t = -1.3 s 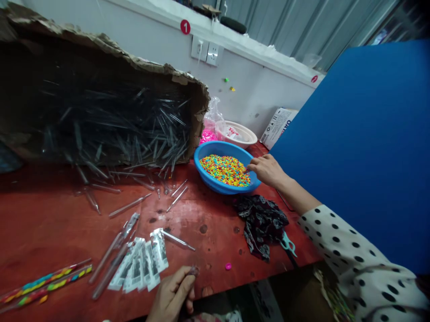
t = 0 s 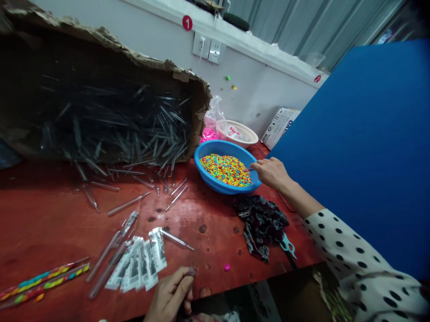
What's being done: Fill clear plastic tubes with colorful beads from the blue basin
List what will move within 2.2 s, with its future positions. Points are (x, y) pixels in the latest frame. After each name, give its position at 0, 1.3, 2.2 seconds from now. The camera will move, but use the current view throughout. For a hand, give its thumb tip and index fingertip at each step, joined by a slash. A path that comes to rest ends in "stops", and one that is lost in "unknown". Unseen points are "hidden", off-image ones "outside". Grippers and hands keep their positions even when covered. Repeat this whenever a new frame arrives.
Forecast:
right hand: (258, 169)/(251, 169) (263, 169)/(259, 166) (250, 173)/(249, 173)

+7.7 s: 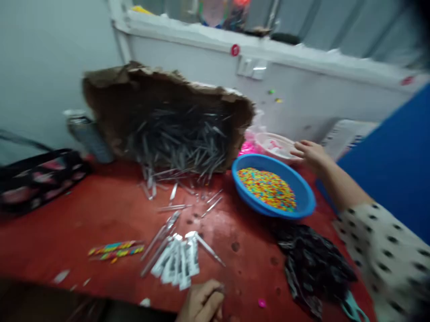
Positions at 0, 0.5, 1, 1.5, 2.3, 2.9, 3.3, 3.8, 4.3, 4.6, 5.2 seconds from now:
small silvery plastic packet: (221, 290) (194, 298) (106, 316) outside (92, 302) (112, 228) stops
bead-filled plastic tube: (116, 247) (116, 247) (106, 255) (118, 252) (123, 253) (127, 265) (128, 267) (127, 270) (127, 271) (137, 261) (142, 256)
bead-filled plastic tube: (120, 254) (120, 254) (120, 254) (120, 254) (120, 254) (120, 254) (120, 254) (120, 254) (125, 256) (140, 250) (127, 248)
left hand: (225, 292)/(227, 310) (178, 312)/outside outside outside/(67, 321) (65, 300)/(85, 285) (98, 243)/(89, 228) (105, 278)/(107, 269) (115, 267)/(115, 267) (100, 268)/(105, 265) (121, 246)/(128, 240) (137, 251)/(147, 241)
right hand: (294, 143)/(293, 141) (169, 243)/(170, 245) (117, 265)/(120, 250) (118, 269)/(127, 250) (123, 268)/(136, 258) (128, 279)/(138, 269) (129, 281)/(139, 271) (127, 285)/(138, 273) (127, 286)/(137, 275) (135, 278)/(146, 264) (136, 278)/(148, 260)

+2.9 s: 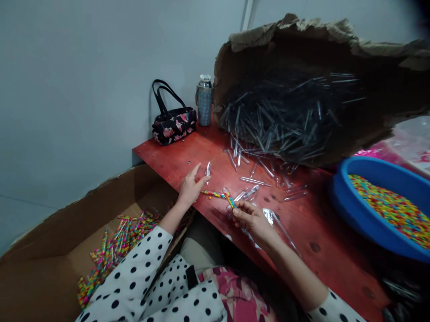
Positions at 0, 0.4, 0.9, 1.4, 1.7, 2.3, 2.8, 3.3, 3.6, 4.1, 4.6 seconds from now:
bead-filled plastic tube: (231, 201) (231, 203) (231, 204) (232, 205) (238, 203) (242, 201) (256, 222) (287, 258) (291, 258) (291, 257) (289, 251)
bead-filled plastic tube: (214, 194) (214, 194) (214, 194) (219, 195) (224, 196) (212, 190) stops
small pink cap: (340, 311) (340, 311) (340, 311) (340, 311) (340, 311) (340, 311) (338, 299) (336, 287) (335, 280) (298, 249) (292, 246)
left hand: (208, 177)/(202, 165) (209, 201)/(209, 196) (213, 198)/(211, 198) (211, 193)/(213, 193) (220, 186)/(224, 185) (240, 196)/(242, 193) (261, 212)/(259, 214) (294, 251)/(294, 254) (296, 254)/(296, 258) (294, 255)/(296, 261) (289, 248)/(291, 257)
right hand: (234, 211)/(235, 209) (233, 213)/(234, 210) (234, 214)/(234, 211) (235, 215)/(234, 211) (238, 213)/(240, 208) (240, 214)/(242, 206) (346, 294)/(335, 289) (349, 314)/(333, 298) (343, 285)/(332, 274) (309, 251)/(297, 244) (297, 254)/(293, 242)

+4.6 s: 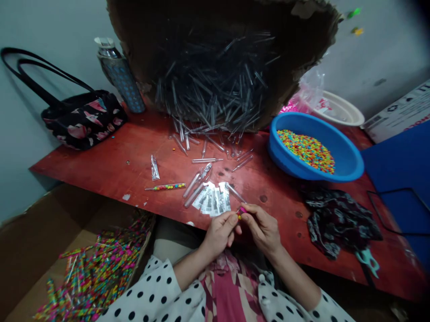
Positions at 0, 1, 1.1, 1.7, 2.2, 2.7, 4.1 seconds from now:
bead-filled plastic tube: (167, 187) (166, 190) (168, 189) (159, 189) (163, 200) (162, 206) (201, 197)
left hand: (237, 215)/(242, 220) (129, 227)/(131, 216) (132, 220)/(135, 209) (144, 196)/(152, 187) (141, 192)/(157, 192) (150, 197)/(159, 195) (200, 198)/(202, 189)
right hand: (245, 216)/(241, 207) (170, 190)/(171, 187) (172, 191)/(173, 188) (171, 153)/(170, 153) (174, 151)/(174, 153) (184, 164)/(182, 166) (207, 185)/(201, 182)

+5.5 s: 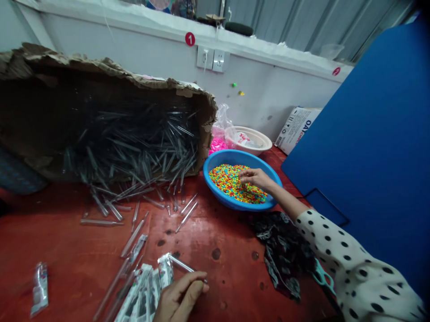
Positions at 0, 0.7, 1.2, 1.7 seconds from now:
bead-filled plastic tube: (243, 182) (233, 185) (250, 173) (279, 173)
right hand: (241, 180)/(239, 177) (233, 184)/(229, 182) (249, 171)/(247, 169) (280, 170)/(277, 168)

